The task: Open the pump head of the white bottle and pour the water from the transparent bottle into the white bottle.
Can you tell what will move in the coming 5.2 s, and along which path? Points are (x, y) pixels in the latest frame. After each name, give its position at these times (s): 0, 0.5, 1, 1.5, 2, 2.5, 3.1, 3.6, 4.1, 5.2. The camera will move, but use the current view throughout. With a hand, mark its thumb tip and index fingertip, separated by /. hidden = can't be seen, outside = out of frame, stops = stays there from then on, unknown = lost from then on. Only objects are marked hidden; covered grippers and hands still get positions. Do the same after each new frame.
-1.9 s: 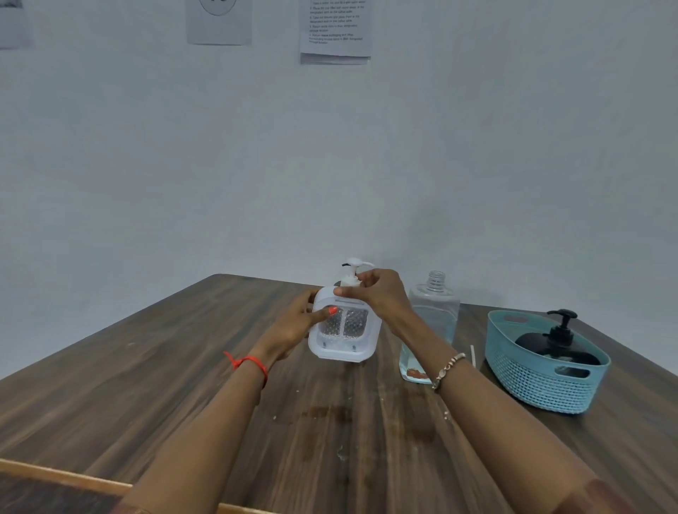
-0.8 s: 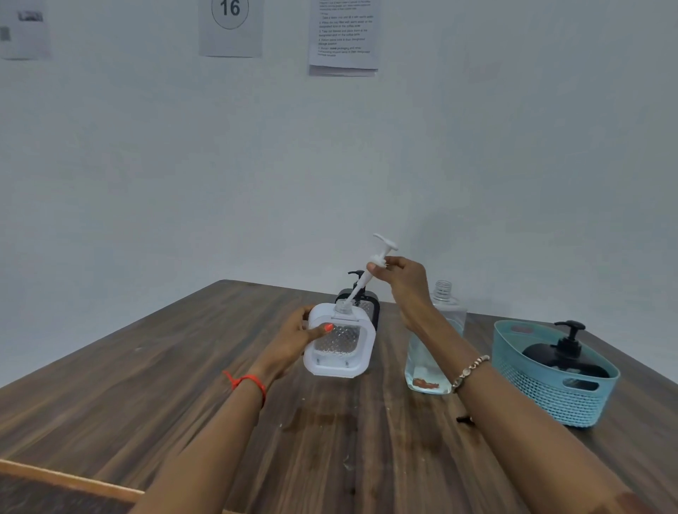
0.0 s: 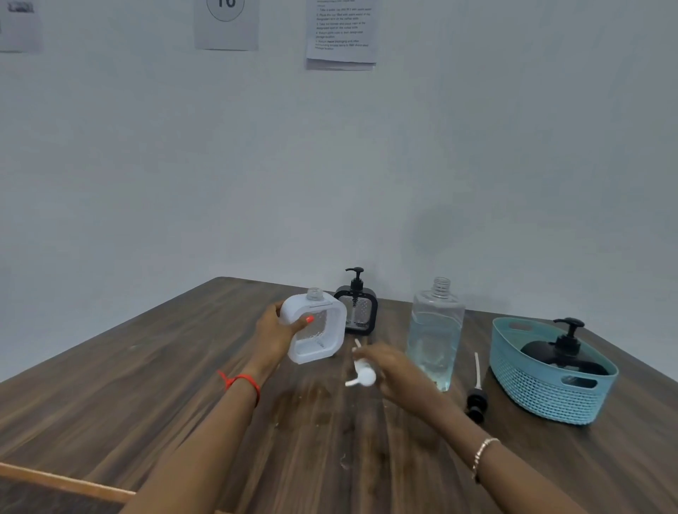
white square dispenser bottle: (315, 326) (330, 327) (355, 319) (363, 318) (373, 318) (379, 314) (376, 319) (377, 325) (378, 331) (374, 336)
white pump head: (363, 371) (370, 397) stops
tall transparent bottle: (435, 335) (435, 335) (435, 339) (436, 337) (463, 312) (466, 315) (465, 311) (465, 312) (466, 315) (461, 313)
left hand: (312, 315)/(294, 304) (328, 320)/(309, 303) (357, 312)/(337, 303) (364, 314)/(345, 303) (378, 316)/(362, 294) (381, 319)/(364, 299) (381, 321)/(362, 301) (381, 325)/(363, 303) (383, 330)/(364, 311) (379, 334)/(358, 315)
right hand: (371, 374)/(354, 354) (396, 371)/(379, 359) (425, 337)/(433, 313) (420, 332)/(440, 304) (438, 312)/(440, 274) (445, 316)/(437, 275) (448, 312)/(430, 273) (446, 311)/(427, 273) (449, 315)/(429, 277) (445, 313)/(423, 276)

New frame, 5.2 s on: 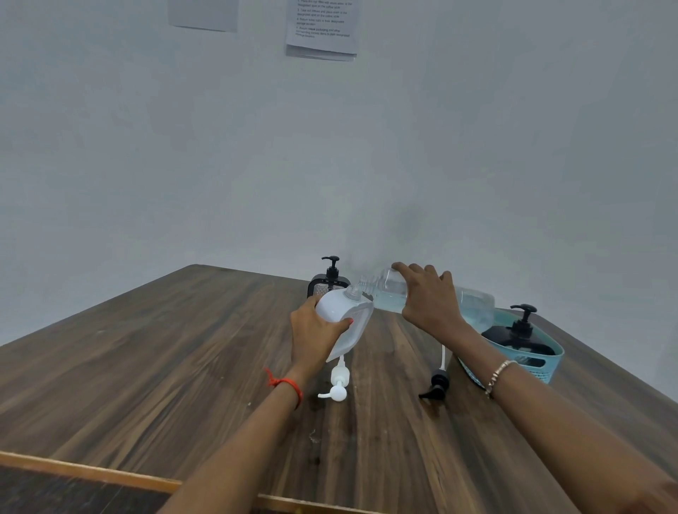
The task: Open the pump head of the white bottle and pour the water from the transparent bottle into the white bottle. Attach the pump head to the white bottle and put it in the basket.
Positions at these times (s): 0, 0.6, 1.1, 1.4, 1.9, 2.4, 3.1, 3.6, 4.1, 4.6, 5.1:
white square dispenser bottle: (345, 319) (342, 320) (341, 323) (340, 322) (336, 322) (331, 316) (323, 309) (323, 309) (350, 311) stops
white pump head: (340, 377) (340, 377) (340, 377) (340, 377) (340, 377) (340, 377) (340, 377) (363, 306) (397, 208) (364, 255) (355, 263)
tall transparent bottle: (427, 298) (424, 298) (424, 299) (423, 301) (408, 315) (399, 317) (405, 326) stops
left hand: (350, 317)/(331, 300) (348, 317)/(325, 301) (348, 319)/(324, 304) (346, 318)/(323, 304) (342, 315)/(321, 308) (329, 306)/(319, 295) (321, 300)/(314, 288) (322, 300)/(315, 288) (346, 302)/(337, 286) stops
right hand: (413, 298)/(394, 263) (410, 299)/(390, 263) (409, 298)/(389, 263) (408, 299)/(389, 263) (387, 315)/(400, 277) (388, 319)/(402, 292) (359, 372)/(330, 363) (365, 309)/(356, 299) (402, 203)/(397, 207) (367, 247)/(363, 251) (376, 254)/(371, 261)

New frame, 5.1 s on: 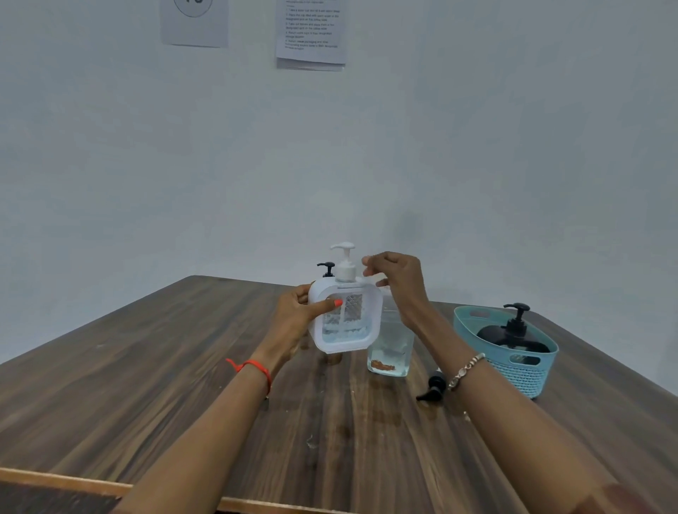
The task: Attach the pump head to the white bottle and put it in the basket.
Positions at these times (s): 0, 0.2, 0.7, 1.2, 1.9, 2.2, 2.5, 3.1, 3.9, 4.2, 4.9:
white square dispenser bottle: (346, 315) (348, 314) (353, 317) (352, 320) (351, 325) (349, 330) (348, 331) (369, 330) (435, 348) (469, 317) (505, 277)
white pump head: (345, 268) (348, 268) (356, 269) (354, 272) (354, 278) (354, 281) (356, 284) (370, 282) (441, 299) (478, 270) (510, 243)
left hand: (340, 303)/(334, 289) (342, 302)/(337, 287) (346, 306)/(341, 291) (344, 308)/(341, 293) (342, 316)/(340, 297) (346, 321)/(340, 302) (347, 322)/(339, 304) (358, 320)/(360, 300) (428, 336)/(426, 319) (468, 300)/(460, 285) (502, 265)/(487, 253)
right hand: (367, 259)/(362, 266) (366, 273)/(356, 265) (341, 279)/(344, 274) (347, 284)/(346, 274) (347, 286)/(342, 277) (340, 287)/(347, 284) (341, 278)/(354, 275) (375, 261)/(357, 271) (455, 285)/(437, 284) (489, 294)/(485, 278) (523, 262)/(527, 248)

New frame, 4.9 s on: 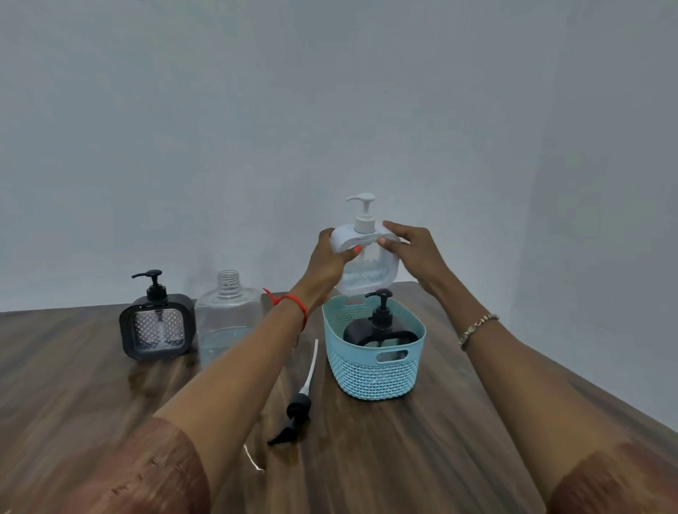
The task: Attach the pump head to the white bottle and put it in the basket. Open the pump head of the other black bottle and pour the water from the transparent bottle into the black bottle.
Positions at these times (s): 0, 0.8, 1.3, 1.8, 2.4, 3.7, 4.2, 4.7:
white square dispenser bottle: (366, 260) (359, 311) (359, 317) (351, 318) stops
white pump head: (364, 218) (367, 291) (369, 299) stops
black square dispenser bottle: (158, 327) (158, 327) (158, 327) (158, 327) (158, 327) (116, 366) (91, 417) (94, 410)
black pump head: (156, 288) (156, 288) (156, 288) (156, 288) (156, 288) (116, 308) (62, 342) (72, 335)
left hand: (359, 247)/(344, 233) (361, 311)/(355, 318) (359, 309)/(352, 318) (334, 245)/(328, 245) (110, 306)/(113, 322) (107, 356)/(95, 336) (58, 403)/(58, 372) (67, 394)/(53, 374)
right hand: (380, 240)/(385, 222) (391, 315)/(390, 316) (389, 310)/(385, 322) (352, 207)/(346, 200) (127, 297)/(134, 273) (84, 319)/(117, 333) (60, 367)/(63, 361) (72, 363)/(90, 346)

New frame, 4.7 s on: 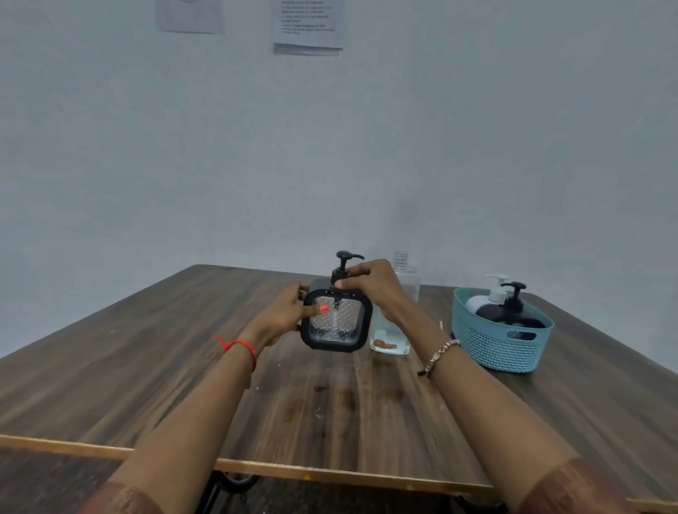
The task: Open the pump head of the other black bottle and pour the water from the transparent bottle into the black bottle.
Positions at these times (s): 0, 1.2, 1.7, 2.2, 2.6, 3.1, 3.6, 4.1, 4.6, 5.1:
tall transparent bottle: (396, 305) (396, 305) (396, 305) (395, 305) (396, 308) (409, 288) (419, 279) stops
black square dispenser bottle: (336, 317) (317, 319) (320, 308) (331, 302) (335, 305) (335, 302) (344, 302) (346, 304) (345, 307) (347, 310)
black pump head: (341, 270) (383, 243) (368, 375) (321, 367) stops
left hand: (325, 304)/(319, 292) (309, 309)/(296, 299) (313, 300)/(301, 291) (327, 294)/(314, 287) (331, 300)/(316, 288) (337, 301)/(323, 283) (347, 300)/(329, 284) (350, 302)/(331, 287) (349, 306)/(329, 290) (351, 309)/(332, 293)
right hand: (336, 286)/(339, 280) (369, 252)/(376, 240) (377, 369)/(354, 357) (391, 302)/(416, 278) (384, 301)/(402, 284) (386, 288)/(392, 256) (407, 283)/(393, 247) (413, 280)/(393, 244) stops

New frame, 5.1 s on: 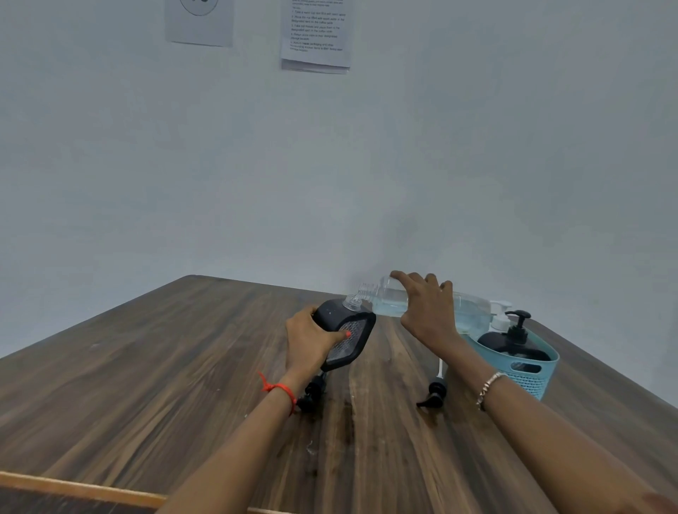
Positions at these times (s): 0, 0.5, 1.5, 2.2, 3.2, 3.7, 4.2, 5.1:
tall transparent bottle: (425, 303) (424, 304) (422, 304) (422, 303) (415, 307) (403, 315) (386, 330) (387, 328)
black square dispenser bottle: (344, 334) (343, 336) (343, 339) (342, 339) (339, 344) (333, 339) (321, 333) (293, 326)
black pump head: (314, 392) (314, 392) (314, 392) (314, 392) (314, 392) (314, 392) (314, 392) (320, 363)
left hand: (350, 334)/(330, 315) (347, 335)/(329, 317) (349, 337)/(329, 318) (346, 337)/(327, 319) (345, 342)/(325, 324) (336, 337)/(316, 320) (322, 330)/(304, 312) (295, 324)/(278, 309)
right hand: (415, 308)/(393, 270) (413, 310)/(391, 273) (412, 310)/(390, 274) (412, 310)/(388, 274) (408, 310)/(384, 272) (392, 316)/(403, 283) (379, 330)/(382, 305) (324, 368)/(310, 355)

